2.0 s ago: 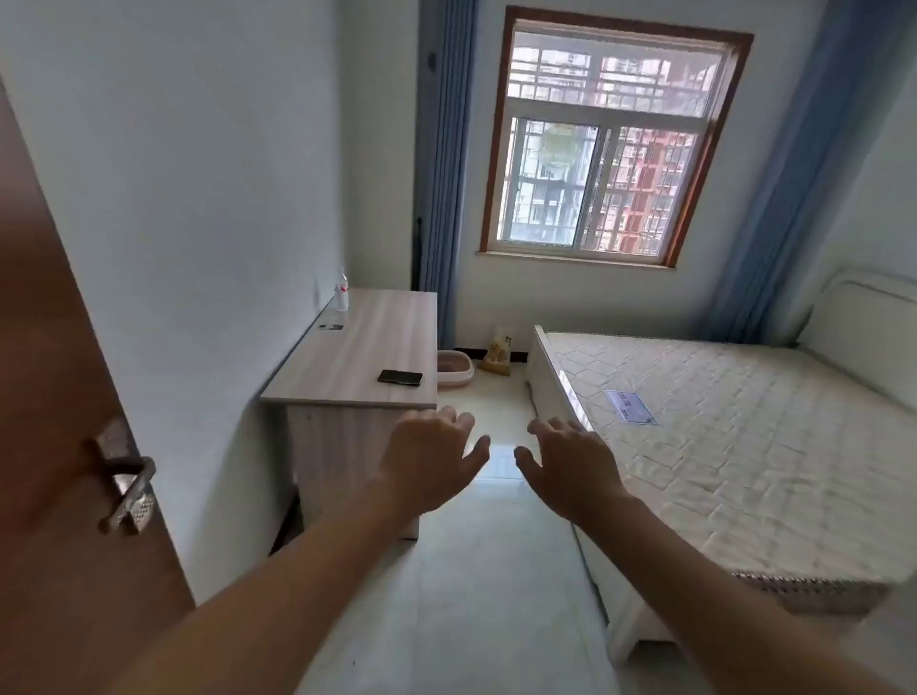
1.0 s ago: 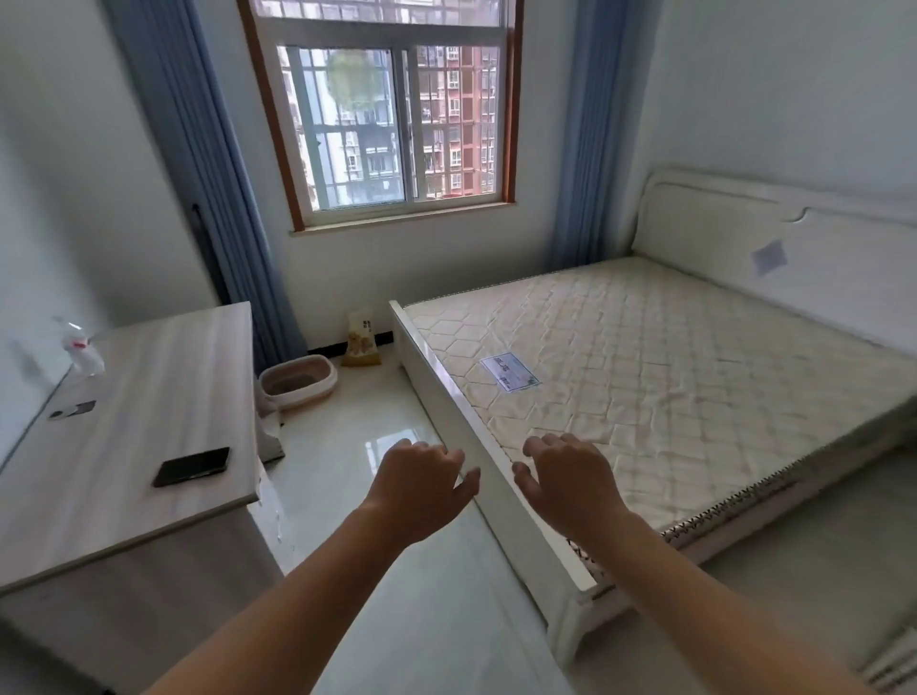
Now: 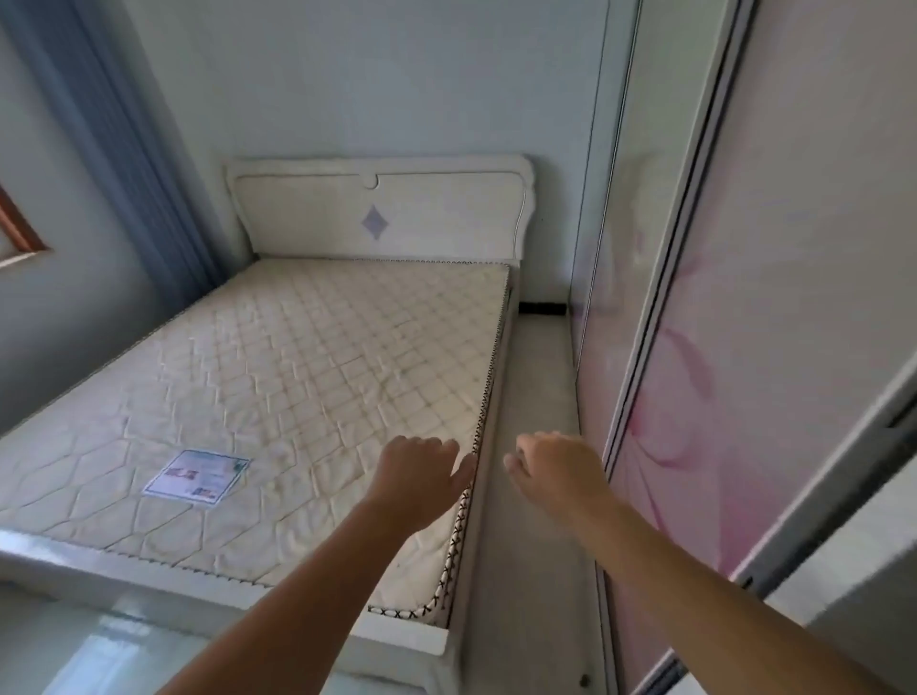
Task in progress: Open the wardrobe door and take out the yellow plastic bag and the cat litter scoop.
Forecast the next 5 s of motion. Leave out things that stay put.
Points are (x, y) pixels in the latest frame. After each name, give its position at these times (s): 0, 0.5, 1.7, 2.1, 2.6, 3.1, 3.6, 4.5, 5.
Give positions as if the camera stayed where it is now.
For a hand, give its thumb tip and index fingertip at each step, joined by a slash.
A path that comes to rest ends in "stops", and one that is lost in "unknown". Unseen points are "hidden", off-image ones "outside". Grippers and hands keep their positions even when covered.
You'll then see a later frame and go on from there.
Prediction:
sliding wardrobe door with pink floral print: (645, 236) (645, 236) (645, 236) (645, 236) (645, 236) (645, 236) (674, 200) (674, 213) (676, 231)
left hand: (475, 449)/(445, 461) (461, 405)/(441, 420) (523, 254)/(510, 268) (524, 230)/(513, 242) (585, 211)/(575, 217) (593, 205)/(590, 209) (607, 198)/(608, 189) (612, 212)/(612, 209) (621, 230)/(629, 225)
right hand: (510, 447)/(527, 459) (489, 408)/(498, 417) (541, 266)/(550, 276) (537, 240)/(545, 250) (594, 216)/(599, 224) (590, 213)/(595, 221) (590, 206)/(596, 214) (617, 219)/(622, 221) (626, 242)/(628, 243)

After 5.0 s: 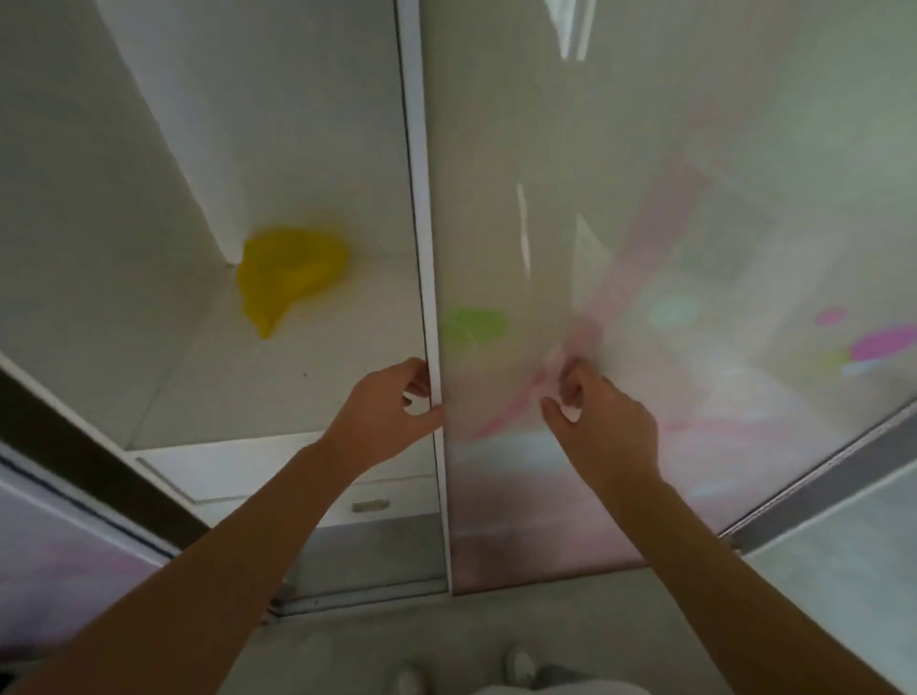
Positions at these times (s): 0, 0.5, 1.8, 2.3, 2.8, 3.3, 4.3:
sliding wardrobe door with pink floral print: (673, 294) (798, 289) (884, 305) (674, 442) stops
left hand: (450, 407)/(442, 385) (539, 389)/(511, 380) (627, 382)/(591, 379) (606, 396)/(596, 369) (421, 385)/(411, 378) (252, 371)/(239, 387) (363, 297)/(346, 310)
right hand: (545, 397)/(568, 393) (585, 380)/(656, 363) (667, 373)/(741, 363) (621, 427)/(669, 412) (454, 409)/(464, 405) (288, 368)/(300, 365) (398, 303)/(407, 302)

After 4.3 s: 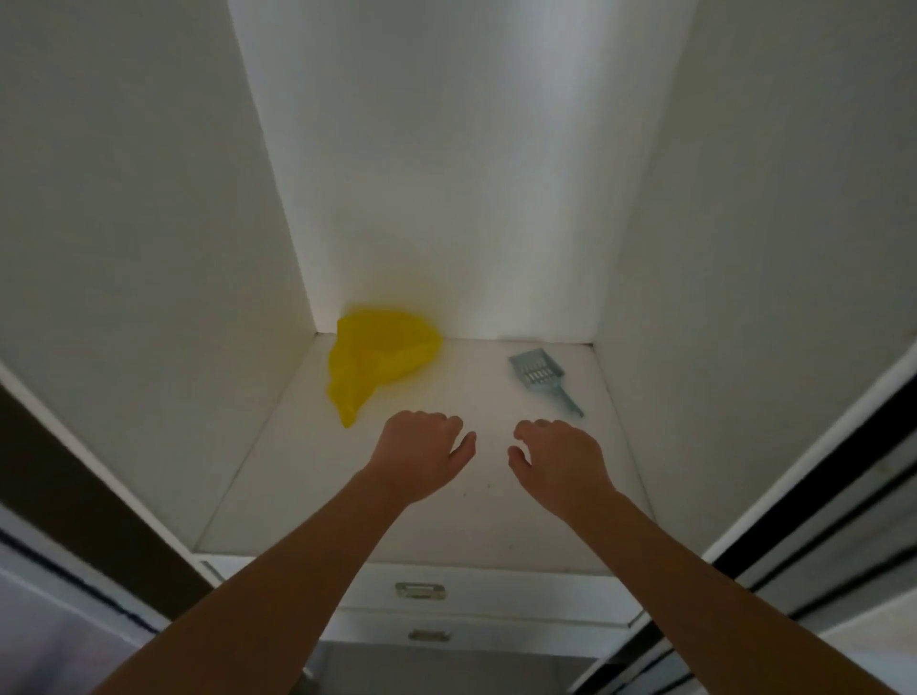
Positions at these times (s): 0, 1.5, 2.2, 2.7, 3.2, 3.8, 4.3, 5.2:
yellow plastic bag: (377, 354) (377, 354) (377, 354) (377, 354) (377, 354) (388, 369) (400, 374) (402, 403)
gray-blue cat litter scoop: (543, 377) (543, 377) (543, 377) (543, 377) (482, 363) (460, 362) (472, 366) (480, 372)
left hand: (474, 428)/(449, 433) (442, 373)/(428, 383) (492, 390)/(478, 395) (485, 388)/(470, 397) (416, 353)/(418, 336) (397, 357)/(372, 356) (423, 374)/(402, 324) (420, 399)/(405, 386)
right hand: (511, 437)/(517, 431) (468, 382)/(476, 380) (541, 387)/(550, 376) (550, 392)/(562, 396) (490, 377)/(498, 382) (464, 377)/(471, 382) (474, 382)/(482, 387) (486, 389)/(495, 395)

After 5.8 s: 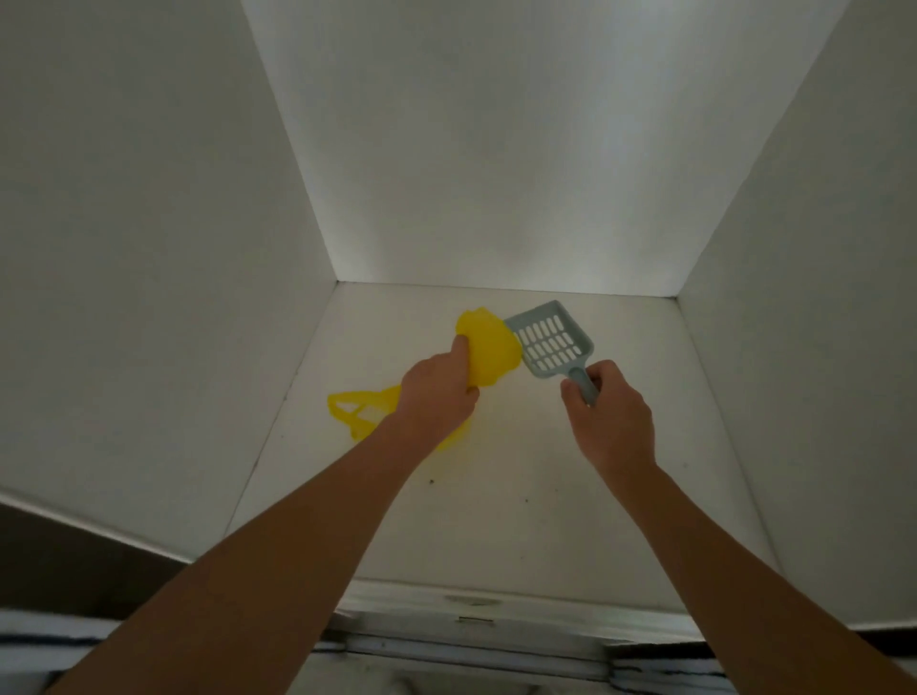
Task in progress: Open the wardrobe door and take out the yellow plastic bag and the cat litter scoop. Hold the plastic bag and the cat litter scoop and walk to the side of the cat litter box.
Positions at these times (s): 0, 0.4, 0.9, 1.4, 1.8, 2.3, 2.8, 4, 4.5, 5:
yellow plastic bag: (456, 375) (498, 377) (576, 431) (751, 660) outside outside outside outside hidden hidden
gray-blue cat litter scoop: (556, 348) (606, 370) (687, 509) outside outside hidden hidden hidden hidden hidden
left hand: (470, 381)/(456, 333) (504, 388)/(502, 341) (573, 462)/(576, 416) outside outside outside outside unknown
right hand: (569, 381)/(582, 388) (618, 409)/(630, 418) (696, 573)/(715, 587) outside outside unknown

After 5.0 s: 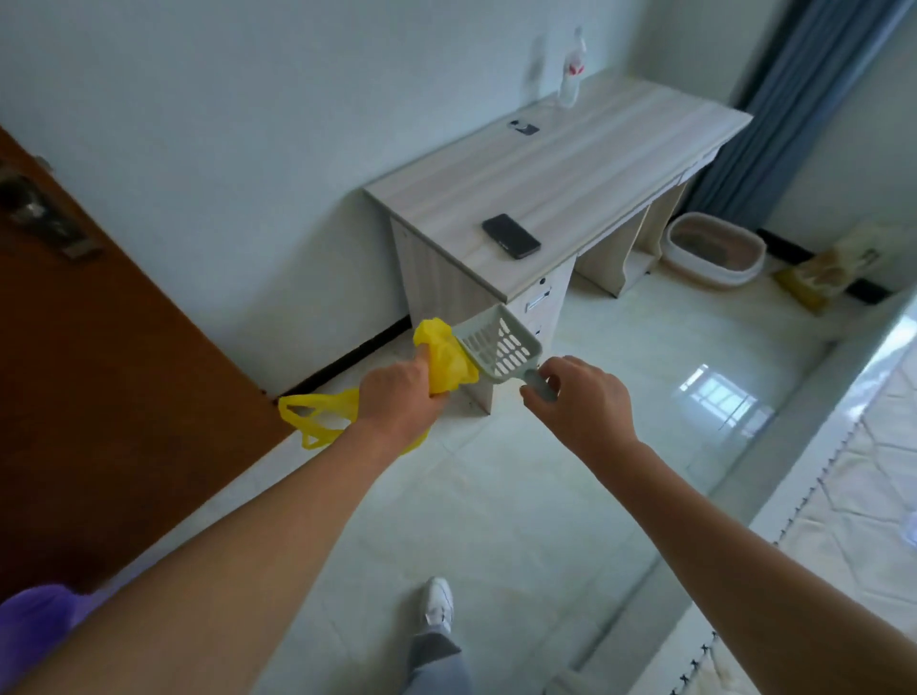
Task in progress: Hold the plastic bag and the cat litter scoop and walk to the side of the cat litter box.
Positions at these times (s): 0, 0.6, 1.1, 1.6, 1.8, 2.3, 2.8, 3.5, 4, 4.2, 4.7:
yellow plastic bag: (423, 373) (572, 257) (664, 180) (725, 121) (758, 109) (796, 112) (779, 143) (714, 228) (721, 242) (724, 232) (729, 221)
gray-blue cat litter scoop: (506, 351) (663, 254) (759, 182) (804, 115) (829, 104) (866, 108) (839, 135) (762, 230) (762, 228) (758, 226) (758, 216)
left hand: (442, 383)/(419, 343) (584, 267)/(580, 227) (672, 187)/(667, 162) (731, 129)/(729, 106) (764, 115)/(765, 94) (805, 118)/(799, 102) (784, 154)/(775, 139) (717, 234)/(711, 226) (722, 249)/(718, 240) (726, 240)/(720, 231) (733, 226)/(726, 218)
right hand: (530, 387)/(547, 391) (673, 295)/(688, 306) (763, 211)/(774, 220) (803, 139)/(812, 147) (825, 124)/(832, 135) (865, 127)/(874, 133) (843, 148)/(849, 152) (762, 241)/(765, 245) (763, 238)/(766, 243) (759, 236)/(762, 241) (760, 228)/(765, 231)

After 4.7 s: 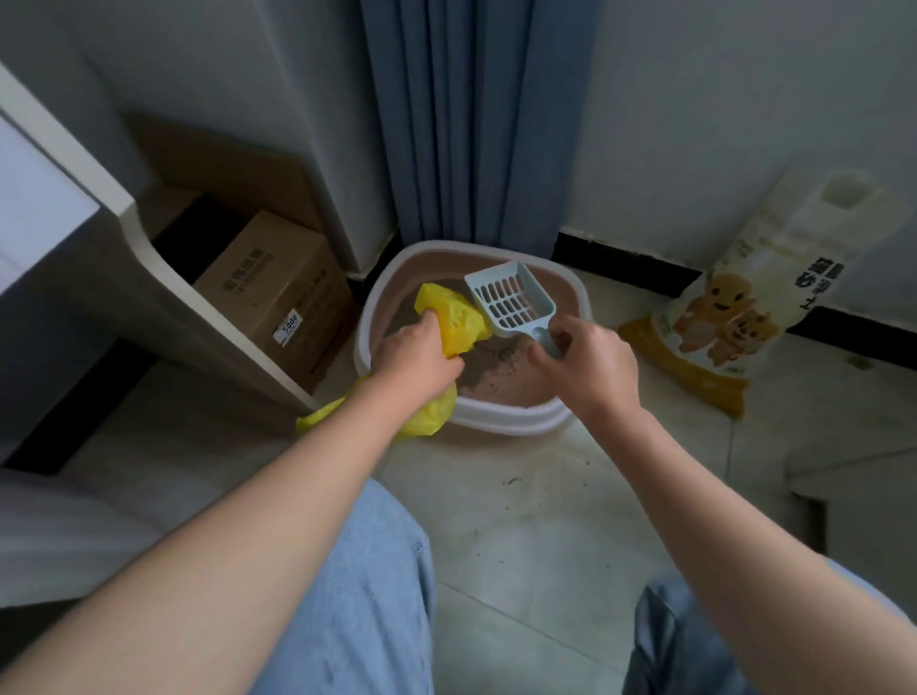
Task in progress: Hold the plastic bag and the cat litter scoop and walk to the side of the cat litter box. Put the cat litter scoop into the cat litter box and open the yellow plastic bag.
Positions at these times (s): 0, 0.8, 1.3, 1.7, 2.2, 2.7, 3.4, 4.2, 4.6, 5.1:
yellow plastic bag: (441, 338) (397, 334) (404, 350) (410, 352) (404, 359) (433, 346) (624, 387) (634, 364) (631, 365) (613, 392)
gray-blue cat litter scoop: (516, 305) (477, 313) (486, 352) (480, 366) stops
left hand: (457, 353)/(433, 325) (411, 354)/(388, 327) (412, 364)/(392, 339) (419, 367)/(399, 345) (413, 375)/(394, 355) (446, 363)/(422, 336) (659, 372)/(637, 357) (614, 387)/(624, 368) (585, 351)/(583, 348) (600, 369)/(601, 372)
right hand: (537, 343)/(554, 353) (488, 340)/(496, 342) (495, 376)/(509, 374) (485, 381)/(501, 377) (469, 379)/(490, 379) (486, 370)/(505, 361) (667, 387)/(662, 378) (629, 374)/(640, 362) (699, 372)/(674, 375) (635, 381)/(657, 358)

